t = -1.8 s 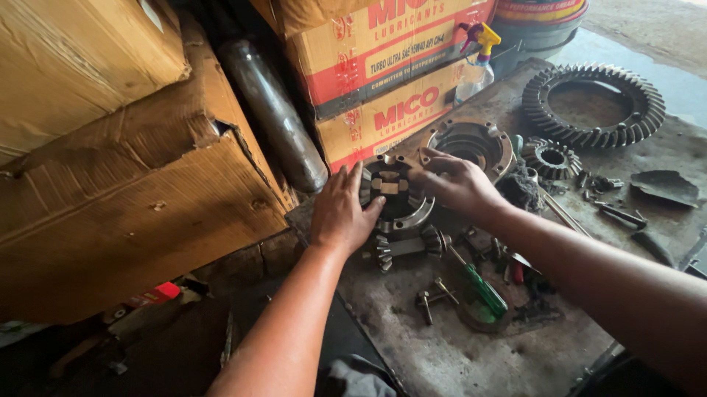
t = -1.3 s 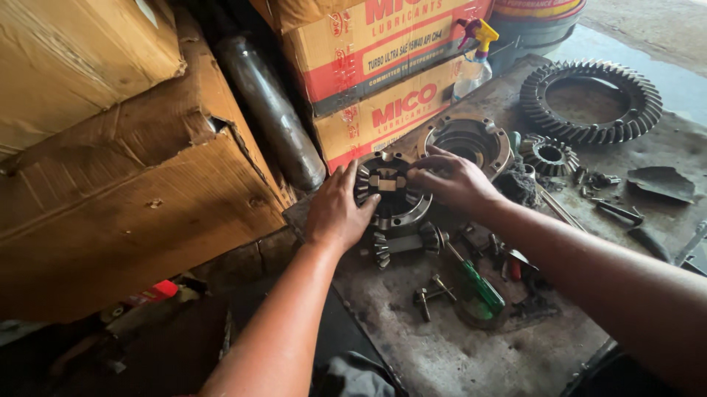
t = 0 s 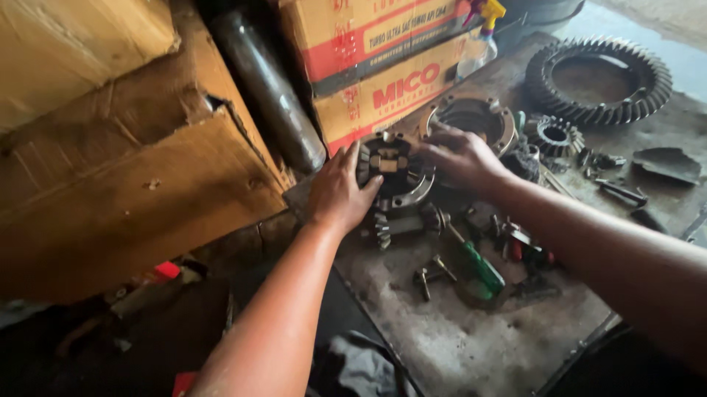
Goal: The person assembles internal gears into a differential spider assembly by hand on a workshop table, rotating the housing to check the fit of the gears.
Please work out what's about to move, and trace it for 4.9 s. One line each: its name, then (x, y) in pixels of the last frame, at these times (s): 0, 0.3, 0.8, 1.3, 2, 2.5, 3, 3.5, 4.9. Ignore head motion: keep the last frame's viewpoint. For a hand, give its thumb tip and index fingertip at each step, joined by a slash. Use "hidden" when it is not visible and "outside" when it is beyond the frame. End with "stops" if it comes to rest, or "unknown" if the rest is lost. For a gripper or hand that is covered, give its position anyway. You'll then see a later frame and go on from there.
spider shaft with two bevel gears: (407, 224) (407, 224) (407, 224) (407, 224) (402, 234) (405, 237) (412, 230) (387, 173) (386, 166)
left hand: (381, 178)/(353, 139) (382, 177)/(354, 139) (381, 177)/(351, 139) (364, 161)/(339, 135) (382, 264)/(364, 231) (390, 253)/(370, 224) (407, 251)/(382, 218) (388, 201)/(362, 175) (387, 218)/(387, 176)
right hand: (425, 167)/(413, 148) (420, 150)/(423, 142) (422, 168)/(407, 152) (399, 223)/(398, 209) (426, 254)/(417, 226) (423, 261)/(429, 238) (432, 244)/(428, 223) (412, 180)/(392, 150) (390, 154)/(380, 143)

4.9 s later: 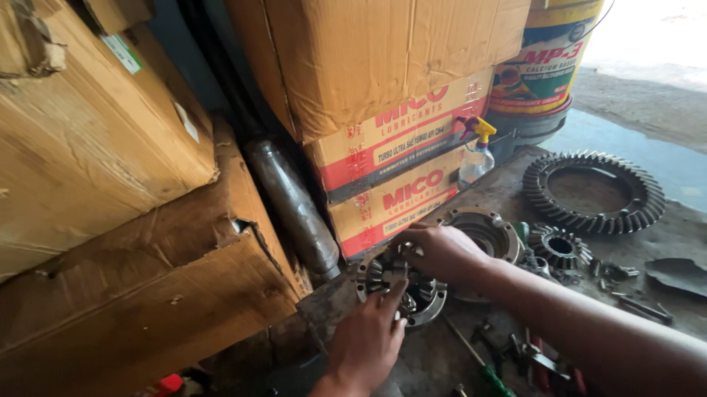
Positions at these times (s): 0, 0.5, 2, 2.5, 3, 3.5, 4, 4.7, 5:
notched spider shaft with two bevel gears: (387, 276) (387, 276) (401, 280) (394, 289) hidden hidden hidden hidden (409, 283)
spider shaft with two bevel gears: (402, 273) (402, 282) (402, 282) (402, 282) (412, 286) (408, 276) (407, 278) (406, 282) (410, 284)
left hand: (404, 323)/(402, 280) (362, 281)/(354, 269) (367, 269)/(366, 267) (366, 282)/(348, 277) (414, 271)/(391, 244) (409, 250)/(395, 234) (408, 243)/(392, 241) (393, 255)/(388, 244) (391, 263)/(379, 249)
right hand: (404, 258)/(394, 247) (416, 254)/(414, 229) (435, 277)/(435, 245) (425, 302)/(422, 280) (423, 342)/(407, 290) (424, 336)/(413, 294) (425, 323)/(416, 294) (417, 320)/(410, 280) (446, 299)/(434, 256)

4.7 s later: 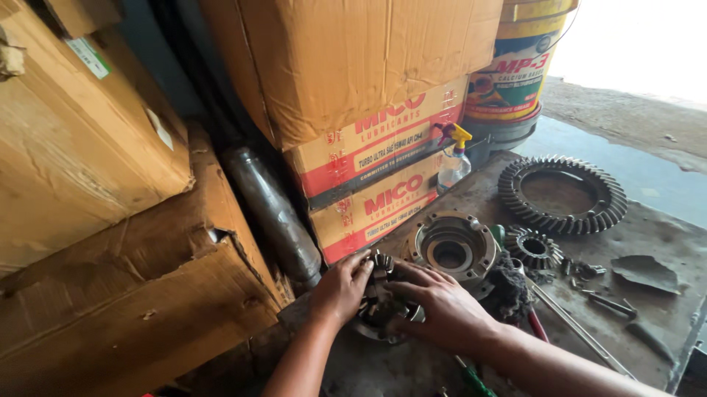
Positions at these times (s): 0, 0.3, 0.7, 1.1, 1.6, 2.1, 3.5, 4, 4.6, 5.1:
spider shaft with two bevel gears: (383, 289) (388, 291) (383, 293) (383, 289) (383, 292) (383, 292) (380, 271) (370, 278) stops
left hand: (370, 261)/(366, 250) (369, 271)/(357, 256) (374, 319)/(352, 267) (362, 299)/(352, 262) (369, 298)/(352, 266) (386, 305)/(358, 272) (393, 268)/(387, 255) (358, 266)/(366, 260) (350, 271)/(365, 266) (358, 264)/(371, 266)
right hand: (395, 327)/(388, 287) (423, 305)/(411, 262) (418, 297)/(403, 263) (406, 284)/(402, 262) (413, 283)/(412, 261) (399, 279)/(398, 250) (390, 237)/(382, 234) (383, 263)/(379, 228) (373, 288)/(364, 246) (374, 275)/(367, 252)

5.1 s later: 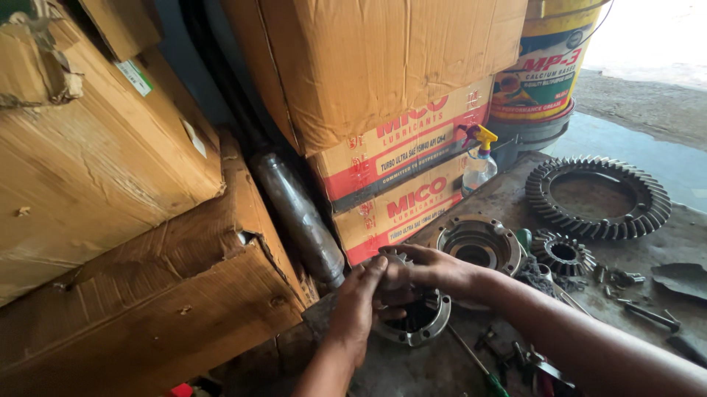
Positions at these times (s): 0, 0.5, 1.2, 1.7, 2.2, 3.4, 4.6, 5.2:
spider shaft with two bevel gears: (394, 275) (393, 270) (395, 280) (396, 293) (404, 294) (404, 289) (413, 299) (413, 294)
left hand: (379, 259)/(392, 262) (394, 265)/(397, 252) (373, 265)/(393, 254) (390, 311)/(396, 286) (397, 319)/(391, 298) (405, 308)/(396, 286) (407, 328)/(398, 312) (404, 326)/(396, 307)
right hand: (394, 270)/(388, 249) (403, 251)/(390, 245) (399, 258)/(388, 245) (410, 311)/(388, 261) (421, 334)/(387, 246) (429, 327)/(378, 263) (445, 327)/(368, 269) (445, 322)/(372, 265)

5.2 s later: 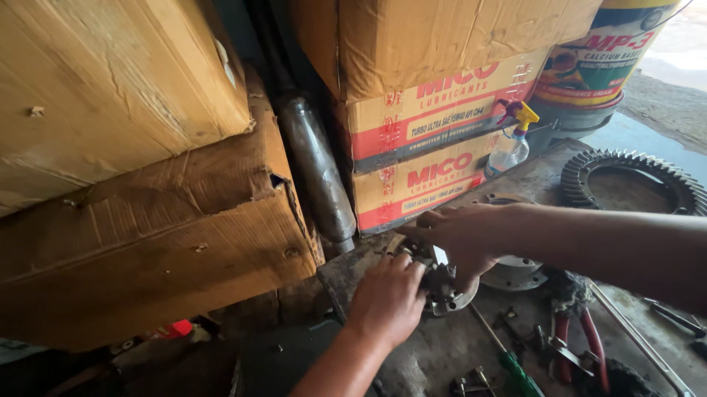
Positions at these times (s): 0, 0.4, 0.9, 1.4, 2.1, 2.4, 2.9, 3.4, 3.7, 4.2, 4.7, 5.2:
notched spider shaft with two bevel gears: hidden (420, 262) (431, 256) (433, 256) (437, 256) (426, 255) (430, 255) (431, 221) (425, 244) (425, 248) (428, 270) (431, 247)
spider shaft with two bevel gears: (437, 265) (436, 261) (445, 253) (458, 250) (464, 246) (450, 249) (453, 255) (461, 243) (451, 263) (463, 277) stops
left hand: (423, 295)/(417, 275) (404, 262)/(400, 257) (419, 252)/(402, 218) (433, 241)/(430, 227) (425, 284)/(417, 254) (405, 258)/(391, 229) (415, 255)/(400, 225) (413, 233)/(402, 191) (407, 261)/(394, 218) (410, 259)/(399, 218) (413, 281)/(399, 238) (415, 258)/(400, 221)
right hand: (469, 297)/(396, 230) (443, 291)/(400, 205) (450, 268)/(449, 220) (441, 302)/(429, 271) (462, 272)/(446, 243) (457, 263)/(449, 230) (464, 266)/(464, 242) (462, 239)/(458, 202) (456, 247)/(452, 227) (517, 203)/(503, 165) (453, 238)/(445, 207) (471, 245)/(459, 210)

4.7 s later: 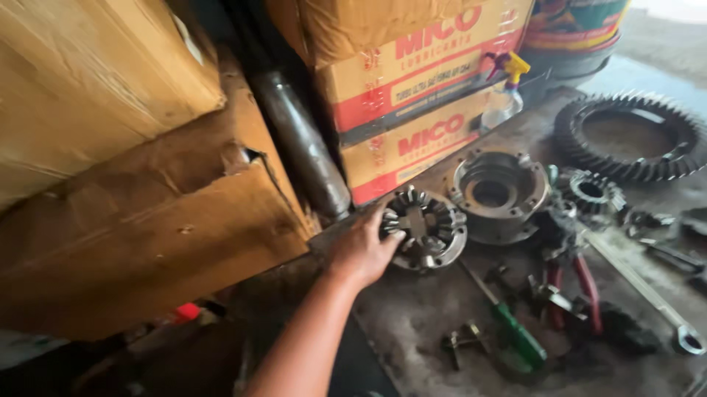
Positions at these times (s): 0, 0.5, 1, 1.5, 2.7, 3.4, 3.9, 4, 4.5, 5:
notched spider shaft with two bevel gears: (418, 221) (420, 197) (419, 198) (419, 200) (420, 206) (417, 206) (416, 205) (417, 205) (417, 210) hidden
spider shaft with two bevel gears: (416, 222) (416, 222) (416, 222) (417, 201) (418, 204) (415, 206) stops
left hand: (403, 232)/(387, 192) (404, 210)/(388, 174) (403, 209)/(385, 174) (409, 205)/(386, 179) (408, 215)/(388, 178) (403, 217)/(385, 189) (402, 214)/(390, 191) (403, 214)/(390, 190) (405, 210)/(388, 190) (430, 185)/(408, 155)
right hand: (439, 185)/(431, 154) (457, 190)/(444, 156) (480, 152)/(460, 112) (444, 211)/(444, 180) (442, 193)/(446, 184) (445, 214)/(443, 187) (444, 209)/(442, 186) (443, 210)/(442, 186) (528, 163)/(534, 139) (547, 171)/(549, 144)

